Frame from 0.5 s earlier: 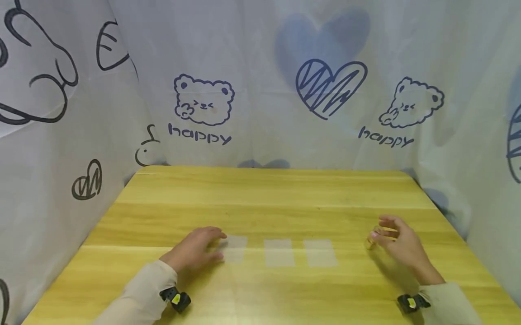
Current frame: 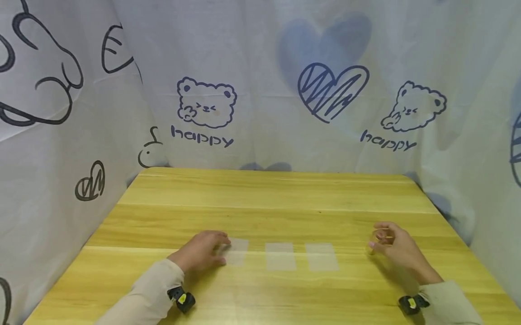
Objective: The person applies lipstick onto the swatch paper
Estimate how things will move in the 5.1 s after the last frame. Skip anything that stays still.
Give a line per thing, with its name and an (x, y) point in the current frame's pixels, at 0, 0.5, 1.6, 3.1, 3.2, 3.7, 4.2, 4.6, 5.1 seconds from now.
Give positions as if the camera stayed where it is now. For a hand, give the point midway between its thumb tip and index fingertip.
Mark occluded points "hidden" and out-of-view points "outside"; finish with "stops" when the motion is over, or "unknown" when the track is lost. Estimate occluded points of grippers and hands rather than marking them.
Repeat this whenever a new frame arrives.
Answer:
red lipstick in a metallic tube: (383, 237) (381, 237) (369, 229) (323, 226) (321, 226) (309, 225) (298, 227) (289, 230) (280, 236)
clear lipstick cap: (373, 246) (371, 246) (358, 242) (316, 238) (313, 238) (303, 240) (293, 244) (279, 229) (269, 233)
right hand: (363, 230) (363, 233) (351, 221) (310, 219) (308, 220) (296, 221) (287, 224) (277, 226) (271, 226)

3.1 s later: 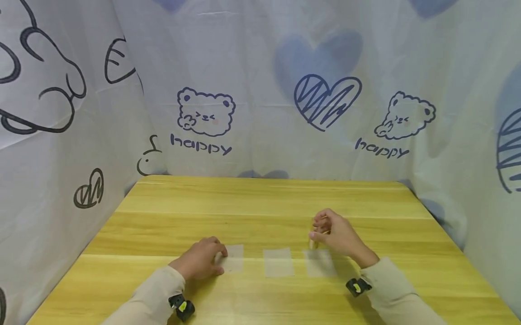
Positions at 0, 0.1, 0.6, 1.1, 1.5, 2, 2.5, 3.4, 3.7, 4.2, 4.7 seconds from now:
red lipstick in a metallic tube: (321, 230) (318, 230) (307, 229) (296, 232) (287, 235) (278, 241) (275, 240) (274, 240) (276, 240) (281, 239) (288, 236)
clear lipstick cap: (313, 243) (311, 243) (301, 245) (291, 248) (278, 234) (268, 238) (264, 237) (262, 237) (262, 237) (254, 233) (249, 230)
left hand: (226, 259) (226, 259) (232, 252) (250, 235) (263, 230) (266, 234) (263, 234) (264, 236) (263, 236) (255, 230) (251, 228)
right hand: (307, 224) (305, 225) (294, 227) (285, 229) (275, 231) (270, 231) (267, 232) (270, 238) (271, 238) (276, 237) (283, 233)

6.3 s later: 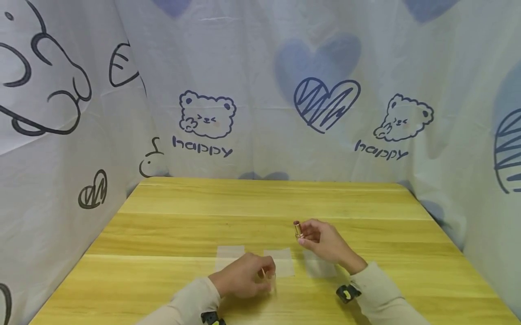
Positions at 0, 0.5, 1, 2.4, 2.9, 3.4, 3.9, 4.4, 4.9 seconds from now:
red lipstick in a metallic tube: (300, 233) (300, 234) (299, 233) (286, 231) (286, 234) (286, 232) (285, 231) (285, 228) (285, 226)
clear lipstick cap: (269, 279) (272, 289) (275, 292) stops
left hand: (269, 277) (272, 287) (273, 283) (277, 227) (276, 224) (277, 221) (278, 221) (277, 218) (277, 215)
right hand: (294, 232) (294, 234) (293, 233) (283, 231) (280, 230) (279, 228) (281, 228) (282, 225) (284, 223)

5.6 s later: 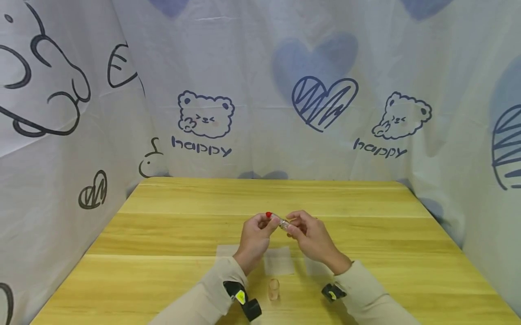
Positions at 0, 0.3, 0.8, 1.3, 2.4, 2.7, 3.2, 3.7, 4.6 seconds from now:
red lipstick in a metallic tube: (283, 223) (283, 222) (284, 223) (282, 222) (279, 212) (277, 212) (272, 215) (265, 221) (251, 234)
left hand: (276, 215) (276, 214) (276, 215) (274, 214) (256, 217) (249, 222) (240, 232) (231, 243) (224, 257)
right hand: (284, 220) (284, 218) (284, 220) (281, 221) (280, 211) (277, 210) (272, 213) (267, 218) (253, 230)

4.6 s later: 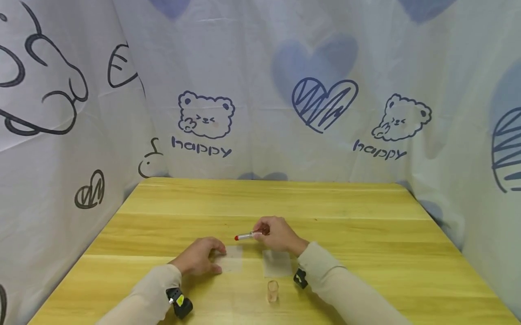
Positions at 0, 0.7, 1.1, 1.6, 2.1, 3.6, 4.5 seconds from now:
red lipstick in a metallic tube: (251, 235) (244, 242) (244, 242) (241, 241) (240, 241) (238, 247) (237, 252)
right hand: (252, 231) (247, 238) (245, 237) (241, 236) (240, 236) (238, 241) (238, 245)

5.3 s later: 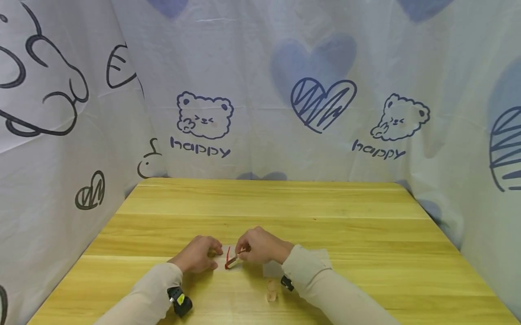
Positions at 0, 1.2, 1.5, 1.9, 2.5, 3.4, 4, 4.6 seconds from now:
red lipstick in a metallic tube: (236, 258) (236, 262) (238, 258) (244, 254) (259, 245) (277, 238) (283, 238) (285, 238)
left hand: (220, 256) (220, 256) (220, 256) (220, 255) (230, 247) (248, 246) (258, 250) (264, 254)
right hand: (238, 251) (238, 254) (241, 251) (245, 247) (259, 238) (277, 235) (283, 234) (285, 234)

